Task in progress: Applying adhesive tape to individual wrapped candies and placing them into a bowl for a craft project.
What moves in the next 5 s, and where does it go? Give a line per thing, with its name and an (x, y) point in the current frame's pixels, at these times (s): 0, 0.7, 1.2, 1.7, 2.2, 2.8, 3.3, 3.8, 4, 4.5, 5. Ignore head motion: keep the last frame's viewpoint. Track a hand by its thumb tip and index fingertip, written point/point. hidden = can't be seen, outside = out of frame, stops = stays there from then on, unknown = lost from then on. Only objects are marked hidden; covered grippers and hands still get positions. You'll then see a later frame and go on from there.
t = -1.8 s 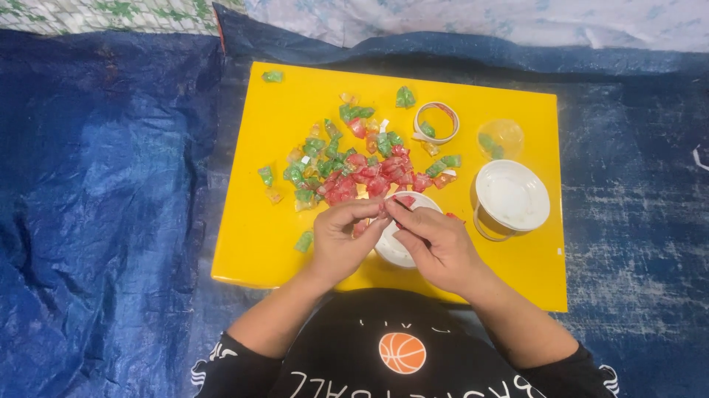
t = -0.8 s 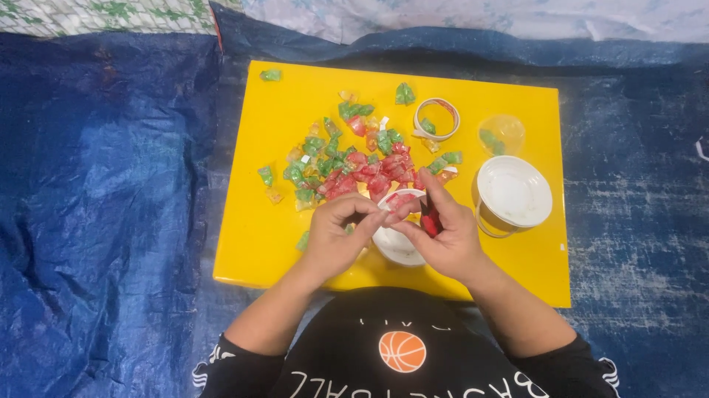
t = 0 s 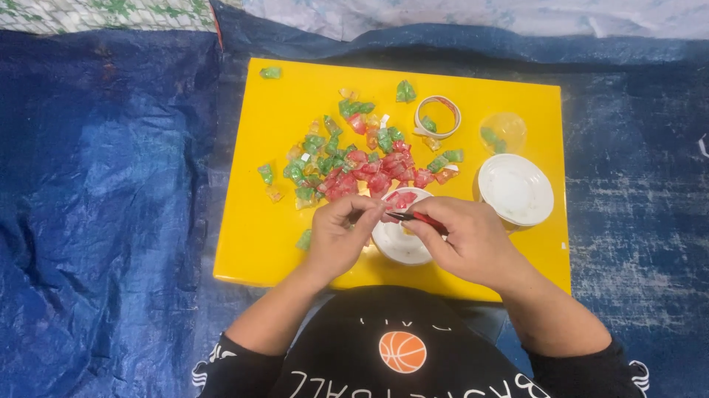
red-handled cutters: (421, 220) (419, 218) (419, 219) (420, 223) (420, 245) (427, 206) (427, 216) (420, 219) (409, 220) (406, 219) (407, 211)
red wrapped candy: (387, 214) (383, 222) (384, 228) (383, 232) (385, 221) (387, 217) (377, 203) stops
left hand: (381, 210)/(383, 214) (381, 209)/(387, 218) (380, 210)/(385, 219) (382, 211)/(385, 219) (381, 200)/(386, 208) (380, 207)/(389, 203) (374, 208)/(375, 203) (375, 208)/(377, 196) (376, 208)/(378, 196) (379, 209)/(381, 201) (381, 212)/(383, 204)
right hand: (416, 223)/(411, 223) (419, 222)/(412, 221) (418, 223)/(411, 224) (410, 225)/(407, 228) (407, 248)/(407, 243) (398, 213)/(400, 206) (408, 230)/(412, 186) (418, 233)/(409, 179) (413, 234)/(396, 191) (410, 232)/(390, 192) (409, 229)/(387, 198)

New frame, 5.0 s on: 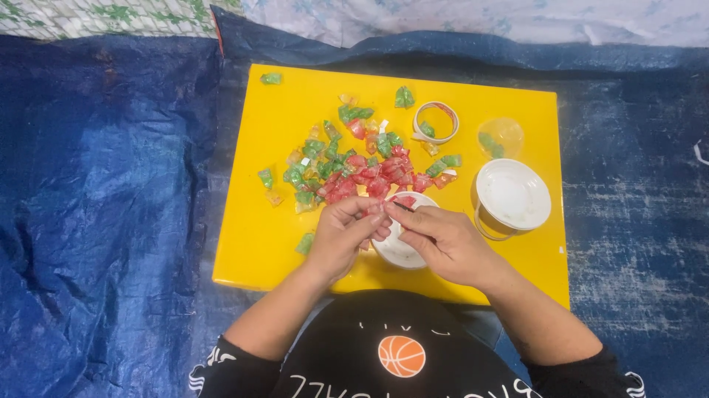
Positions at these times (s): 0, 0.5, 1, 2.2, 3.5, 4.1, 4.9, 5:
red-handled cutters: (407, 214) (422, 235) (415, 229) (412, 229) (407, 222) (397, 222) (433, 216) (436, 208)
left hand: (381, 216)/(383, 207) (385, 225)/(386, 216) (383, 221)/(385, 212) (388, 228)/(387, 210) (379, 213)/(385, 196) (382, 225)/(389, 204) (377, 210)/(382, 202) (375, 206)/(381, 200)
right hand: (409, 233)/(387, 202) (426, 228)/(395, 210) (416, 239)/(390, 204) (412, 243)/(394, 201) (408, 233)/(397, 191) (403, 232)/(386, 199) (437, 199)/(423, 168) (440, 201)/(433, 162)

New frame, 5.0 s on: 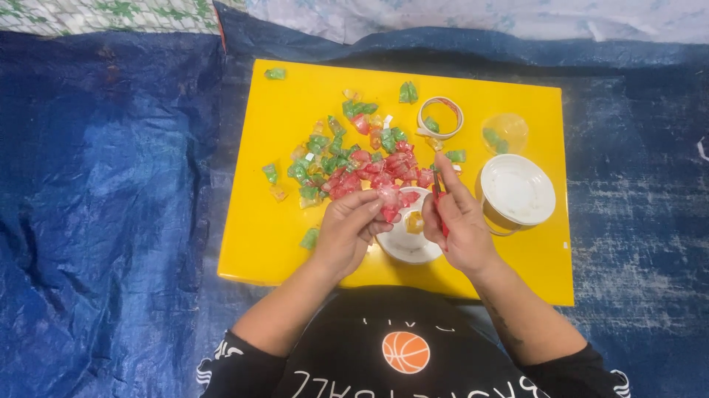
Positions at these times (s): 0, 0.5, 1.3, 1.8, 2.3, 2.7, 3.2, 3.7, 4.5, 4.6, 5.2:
red-handled cutters: (439, 205) (438, 214) (415, 184) (532, 191) (576, 209) (554, 207) (575, 211) (405, 249) (414, 244) stops
white bowl with yellow candy centerpiece: (413, 224) (413, 224) (413, 224) (425, 216) (442, 213) (436, 209) (441, 200) stops
plain white bowl: (518, 189) (518, 189) (518, 189) (518, 189) (528, 190) (509, 185) (516, 192) (358, 256) (302, 232) stops
red wrapped candy: (389, 201) (400, 206) (397, 191) (503, 186) (529, 210) (513, 202) (527, 210) (374, 266) hidden hidden hidden
red wrapped candy: hidden hidden hidden hidden hidden hidden hidden (373, 199) (373, 199) (373, 199) (360, 186)
green wrapped candy: hidden hidden (350, 227) (350, 227) (350, 227) (350, 227) (366, 213) (356, 197) (356, 197) (356, 197) (372, 197)
left hand: (377, 203)/(384, 196) (395, 219)/(394, 204) (342, 235)/(343, 231) (402, 259)/(397, 229) (401, 259)/(397, 235) (399, 253)/(398, 235) (368, 223)/(359, 212) (323, 217)/(321, 204) (332, 225)/(328, 215) (361, 222)/(362, 214) (355, 188)/(357, 185)
right hand: (444, 197)/(436, 158) (407, 219)/(415, 205) (407, 194)/(412, 185) (509, 186)/(519, 181) (551, 200)/(564, 200) (533, 205)/(540, 210) (547, 211)/(551, 204) (384, 253)/(396, 254) (398, 246)/(401, 240) (401, 246)/(404, 239) (399, 242)/(394, 237)

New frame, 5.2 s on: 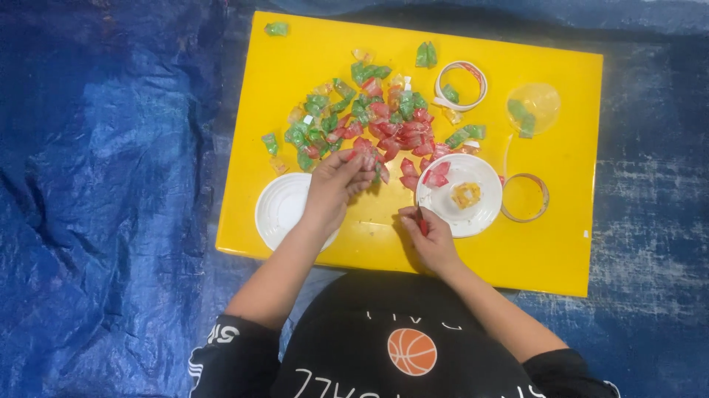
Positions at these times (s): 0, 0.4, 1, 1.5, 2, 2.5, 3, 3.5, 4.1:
red-handled cutters: (422, 223) (407, 197) (427, 175) (432, 201) (421, 211) (415, 219) (406, 213) (408, 213) (447, 202)
red wrapped candy: (364, 158) (374, 183) (379, 187) (392, 195) (376, 199) (383, 197) (376, 194) (380, 198) (390, 195)
green wrapped candy: (378, 171) (392, 188) stops
left hand: (359, 160)/(362, 155) (361, 176)/(366, 172) (376, 206)/(372, 189) (390, 204)/(387, 181) (376, 203)/(384, 175) (376, 204)/(383, 183) (379, 204)/(385, 177) (385, 209)/(387, 183) (388, 207)/(382, 190)
right hand: (405, 219)/(400, 213) (381, 198)/(385, 174) (400, 171)/(394, 160) (407, 203)/(407, 199) (426, 222)/(407, 181) (418, 230)/(398, 199) (414, 230)/(392, 195) (425, 226)/(396, 196) (414, 211)/(468, 145)

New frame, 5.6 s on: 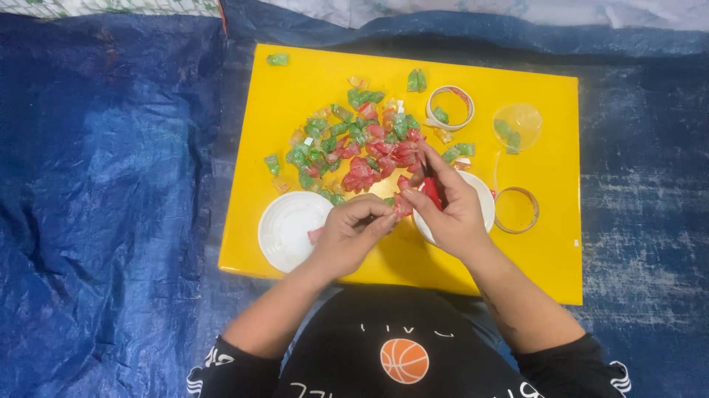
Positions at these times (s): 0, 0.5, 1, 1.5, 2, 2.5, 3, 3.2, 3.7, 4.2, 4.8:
red-handled cutters: (431, 190) (435, 191) (444, 197) (429, 186) (422, 190) (400, 223) (397, 225) (396, 224) (391, 219) (403, 232) (418, 247)
red wrapped candy: (402, 206) (407, 195) (405, 193) (405, 202) (393, 204) (368, 190) (368, 199) (367, 199) (371, 205) (365, 201) (366, 201)
left hand: (393, 217)/(400, 220) (394, 217)/(396, 219) (389, 214)/(393, 207) (405, 217)/(407, 219) (396, 222)/(394, 227) (375, 204)/(380, 208) (377, 212)/(380, 219) (377, 212)/(378, 220) (380, 210)/(381, 217) (377, 207)/(383, 185) (370, 202)/(387, 187)
right hand: (408, 194)/(417, 147) (414, 202)/(419, 159) (417, 205)/(428, 160) (410, 203)/(410, 151) (402, 208)/(396, 166) (405, 238)/(393, 192) (399, 240)/(381, 198) (398, 239)/(380, 198) (409, 233)/(385, 198) (404, 231)/(382, 205) (417, 228)/(400, 195)

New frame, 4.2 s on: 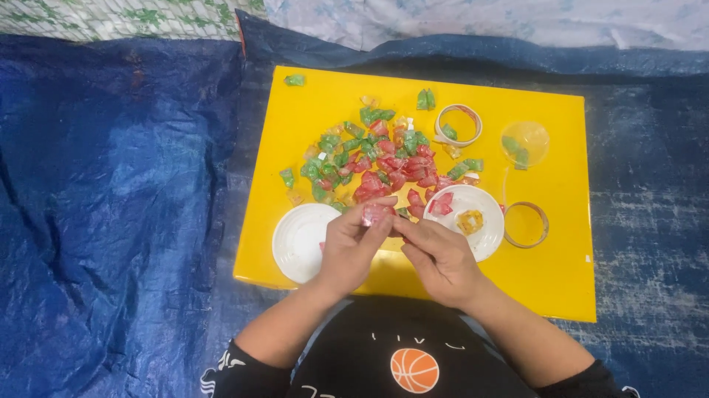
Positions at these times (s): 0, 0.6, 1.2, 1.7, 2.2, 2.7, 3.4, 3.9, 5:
red-handled cutters: (411, 245) (426, 260) (402, 233) (406, 235) (410, 237) (413, 239) (408, 234) hidden (414, 235)
left hand: (386, 221)/(392, 200) (380, 216)/(396, 203) (378, 207)/(387, 208) (380, 206)/(389, 213) (384, 214)/(393, 210) stops
right hand: (412, 244)/(391, 219) (425, 241)/(408, 209) (407, 249)/(391, 209) (404, 245)/(387, 213) (423, 243)/(401, 214) (415, 253)/(404, 212) (415, 248)/(394, 211) (414, 243)/(394, 213) (420, 248)/(401, 212)

